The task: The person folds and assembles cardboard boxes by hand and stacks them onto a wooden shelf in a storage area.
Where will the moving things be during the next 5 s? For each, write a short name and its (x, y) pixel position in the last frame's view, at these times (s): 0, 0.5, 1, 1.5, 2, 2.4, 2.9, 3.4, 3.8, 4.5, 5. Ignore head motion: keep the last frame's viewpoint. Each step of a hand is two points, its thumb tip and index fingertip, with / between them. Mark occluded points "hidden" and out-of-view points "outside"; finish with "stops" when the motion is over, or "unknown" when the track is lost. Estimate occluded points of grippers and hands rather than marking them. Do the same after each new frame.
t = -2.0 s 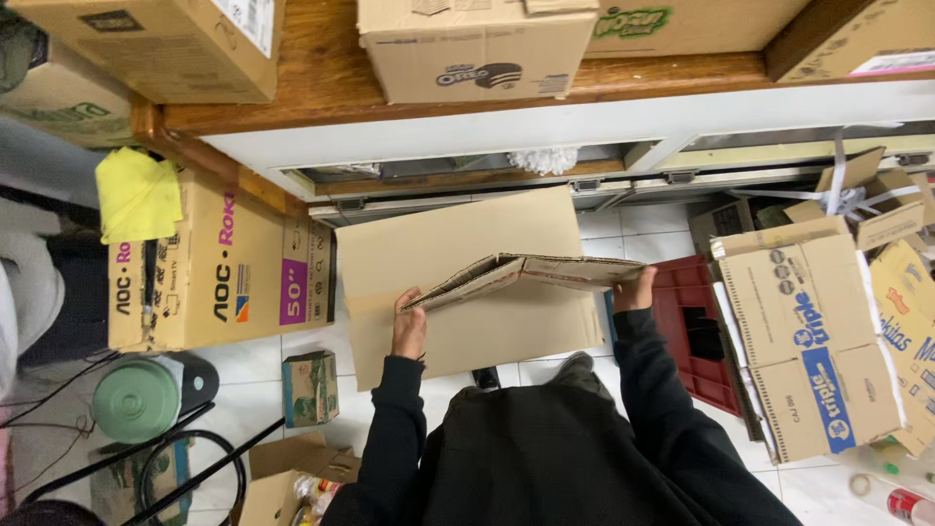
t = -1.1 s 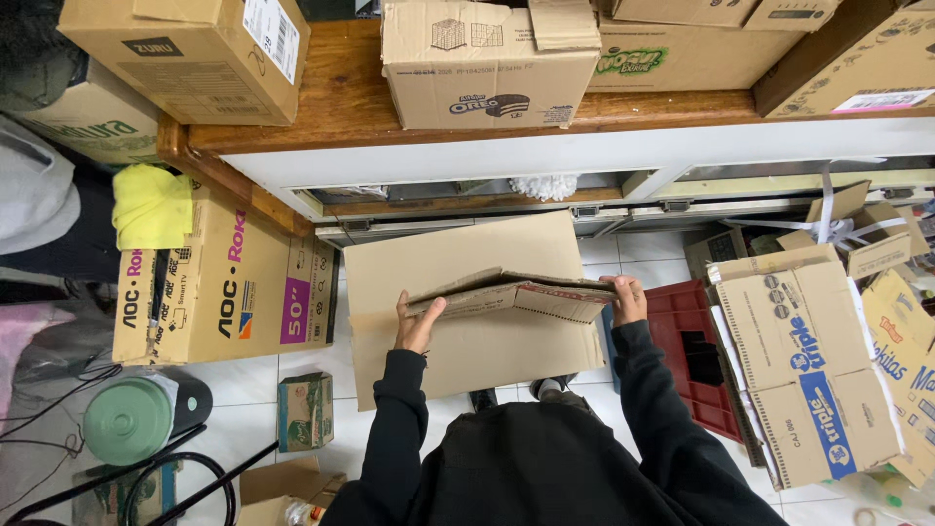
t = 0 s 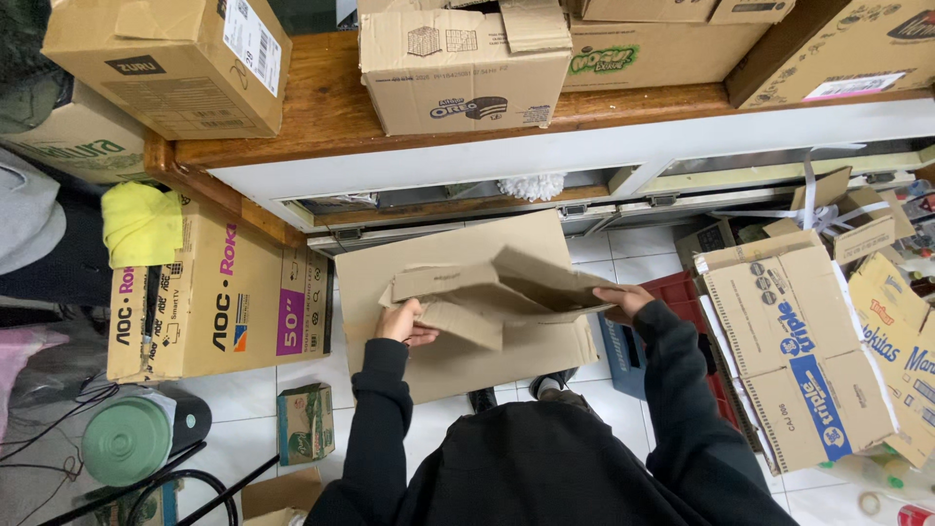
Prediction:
small brown cardboard box with red Triple logo: (497, 297) (493, 288) (502, 309) (490, 308) (499, 308) (496, 312) (500, 309) (484, 312) (489, 319) (512, 267) (499, 317)
left hand: (422, 311)/(420, 315) (444, 313)/(419, 286) (456, 316)/(446, 294) (448, 306)/(431, 280) (498, 313)/(480, 266) (501, 296)/(501, 278) (507, 275)/(502, 268) (479, 310)/(482, 294) (500, 313)/(497, 290) (422, 293)/(444, 282) (486, 387)/(465, 315)
right hand: (593, 287)/(597, 285) (554, 304)/(557, 307) (506, 279)/(525, 234) (514, 371)/(503, 287) (515, 309)/(505, 261) (516, 337)/(512, 306) (510, 355)/(502, 331) (499, 355)/(498, 339) (508, 360)/(493, 319) (582, 279)/(565, 279) (524, 310)/(550, 276)

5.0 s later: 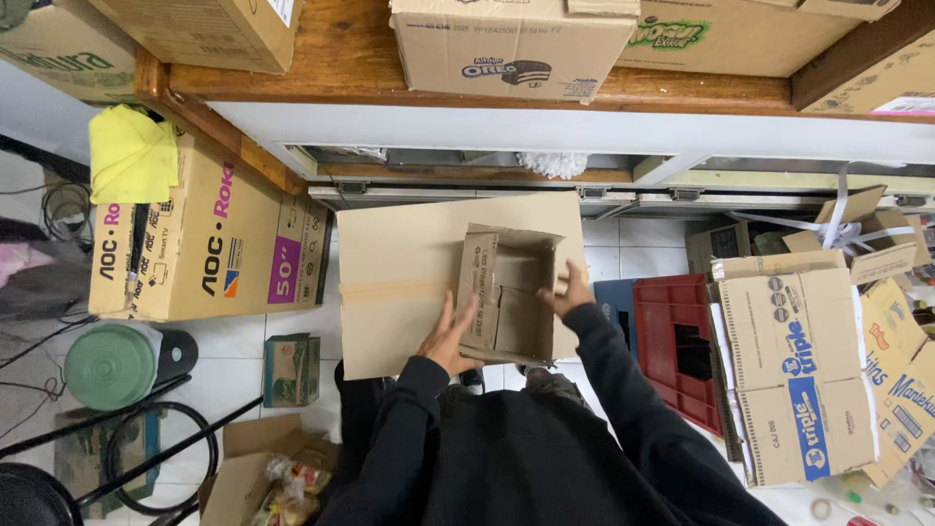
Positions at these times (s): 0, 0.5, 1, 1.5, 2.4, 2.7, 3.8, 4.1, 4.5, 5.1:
small brown cardboard box with red Triple logo: (508, 295) (505, 295) (500, 292) (494, 290) (497, 287) (498, 294) (517, 223) (490, 137) outside outside
left hand: (489, 366)/(475, 291) (479, 341)/(450, 326) (511, 336)/(505, 306) (505, 255)/(498, 247) (491, 289)/(486, 275) (495, 280)/(495, 267) (477, 260)/(445, 225) (471, 206)/(416, 172) (576, 170)/(493, 113) (493, 354)/(495, 351)
right hand: (534, 290)/(564, 259) (566, 284)/(547, 265) (533, 313)/(535, 265) (528, 333)/(518, 298) (491, 320)/(488, 304) (498, 345)/(508, 341) (592, 256)/(592, 221) (595, 216)/(593, 184) (608, 58)/(602, 56) outside/(668, 13)

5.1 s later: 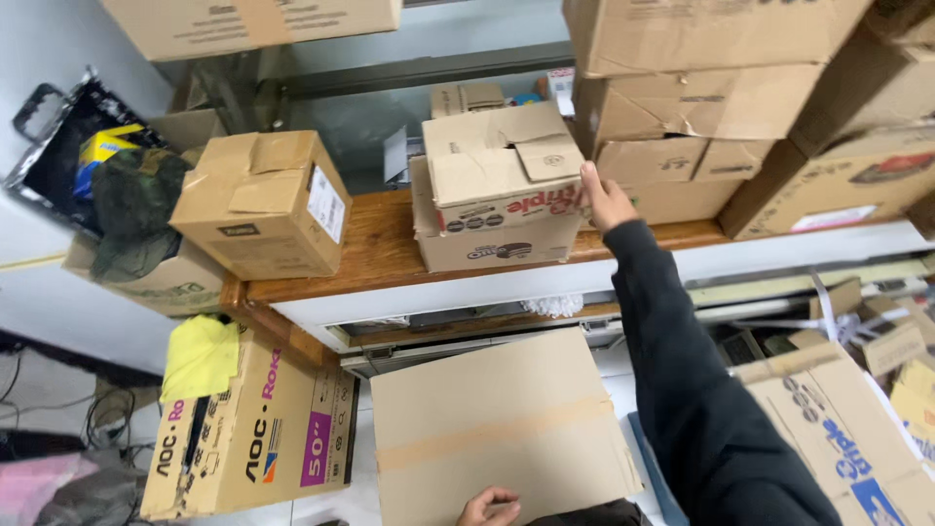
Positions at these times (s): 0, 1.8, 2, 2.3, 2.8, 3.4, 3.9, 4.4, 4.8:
small brown cardboard box with red Triple logo: (504, 165) hidden hidden hidden hidden (478, 203) stops
small brown cardboard box with blue Triple logo: (836, 446) (905, 492) (911, 503) (929, 521) outside (927, 498) (673, 438) (548, 419) (532, 421)
right hand: (583, 168)/(590, 196) outside outside outside outside outside (700, 480)/(706, 456) (629, 422)/(629, 399) (621, 419)/(621, 402)

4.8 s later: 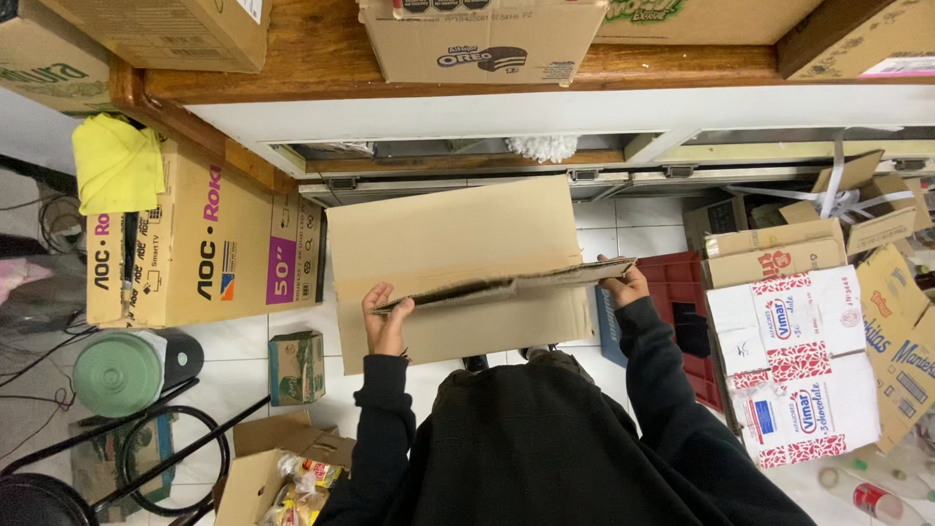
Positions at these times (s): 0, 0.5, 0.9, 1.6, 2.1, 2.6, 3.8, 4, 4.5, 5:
left hand: (411, 296)/(383, 286) (409, 308)/(401, 306) (405, 309)/(398, 311) (434, 316)/(420, 294) (433, 318)/(417, 295) (429, 317)/(419, 298) (534, 259)/(525, 232) (524, 239)/(516, 221) (508, 286)/(513, 263) (485, 263)/(472, 245)
right hand: (595, 279)/(600, 262) (597, 261)/(611, 238) (559, 236)/(605, 216) (576, 249)/(590, 192) (521, 336)/(497, 236) (521, 298)/(515, 261) (551, 314)/(555, 292) (548, 323)/(551, 303) (508, 311)/(505, 284) (513, 323)/(525, 315)

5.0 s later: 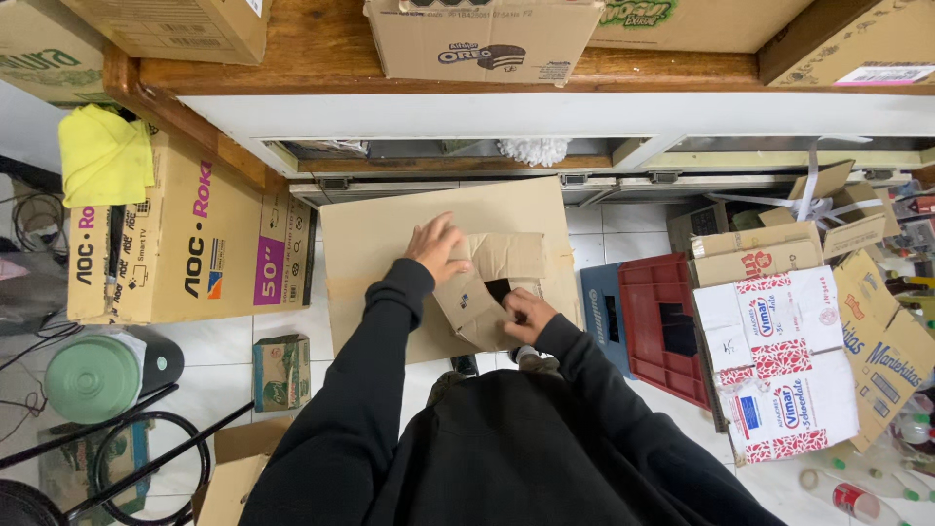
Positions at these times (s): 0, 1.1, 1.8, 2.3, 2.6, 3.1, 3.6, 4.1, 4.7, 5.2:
small brown cardboard box with blue Triple logo: (492, 286) (515, 240) (496, 285) (494, 286) (496, 285) (499, 290) (503, 287) (501, 301) (504, 293) (507, 259)
left hand: (472, 264)/(460, 246) (437, 302)/(432, 275) (429, 311)/(422, 275) (467, 311)/(435, 280) (481, 321)/(471, 278) (496, 285)/(504, 250) (513, 244)/(502, 248) (481, 295)/(494, 278) (475, 278)/(477, 255) (414, 253)/(434, 270)
right hand: (500, 324)/(512, 315) (598, 255)/(576, 259) (562, 280)/(578, 245) (553, 274)/(537, 253) (538, 296)/(523, 274) (522, 315)/(526, 277) (523, 323)/(520, 303) (497, 327)/(495, 302) (533, 290)/(539, 269) (590, 256)/(573, 259)

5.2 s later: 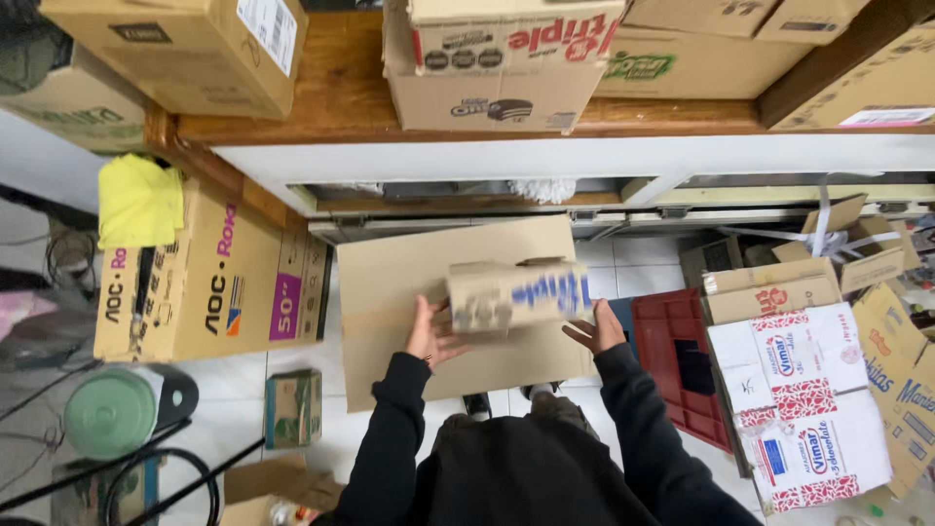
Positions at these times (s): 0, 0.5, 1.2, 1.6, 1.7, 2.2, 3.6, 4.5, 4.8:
small brown cardboard box with blue Triple logo: (517, 295) (459, 213) outside outside outside outside outside outside hidden
flattened white and red Vimar cardboard box: (802, 405) (802, 405) (802, 405) (802, 405) (802, 405) (802, 405) (850, 401) (681, 362) (587, 321)
left hand: (425, 290)/(445, 306) (390, 262)/(369, 237) outside (467, 0)/outside outside (440, 118)/(415, 90) (562, 423)/(546, 437) (565, 299)/(545, 291) (492, 318)/(469, 294)
right hand: (600, 291)/(583, 294) (553, 255)/(564, 213) outside outside outside (630, 149)/(639, 126) (838, 465)/(839, 492) (758, 386)/(754, 366) (668, 343)/(674, 320)

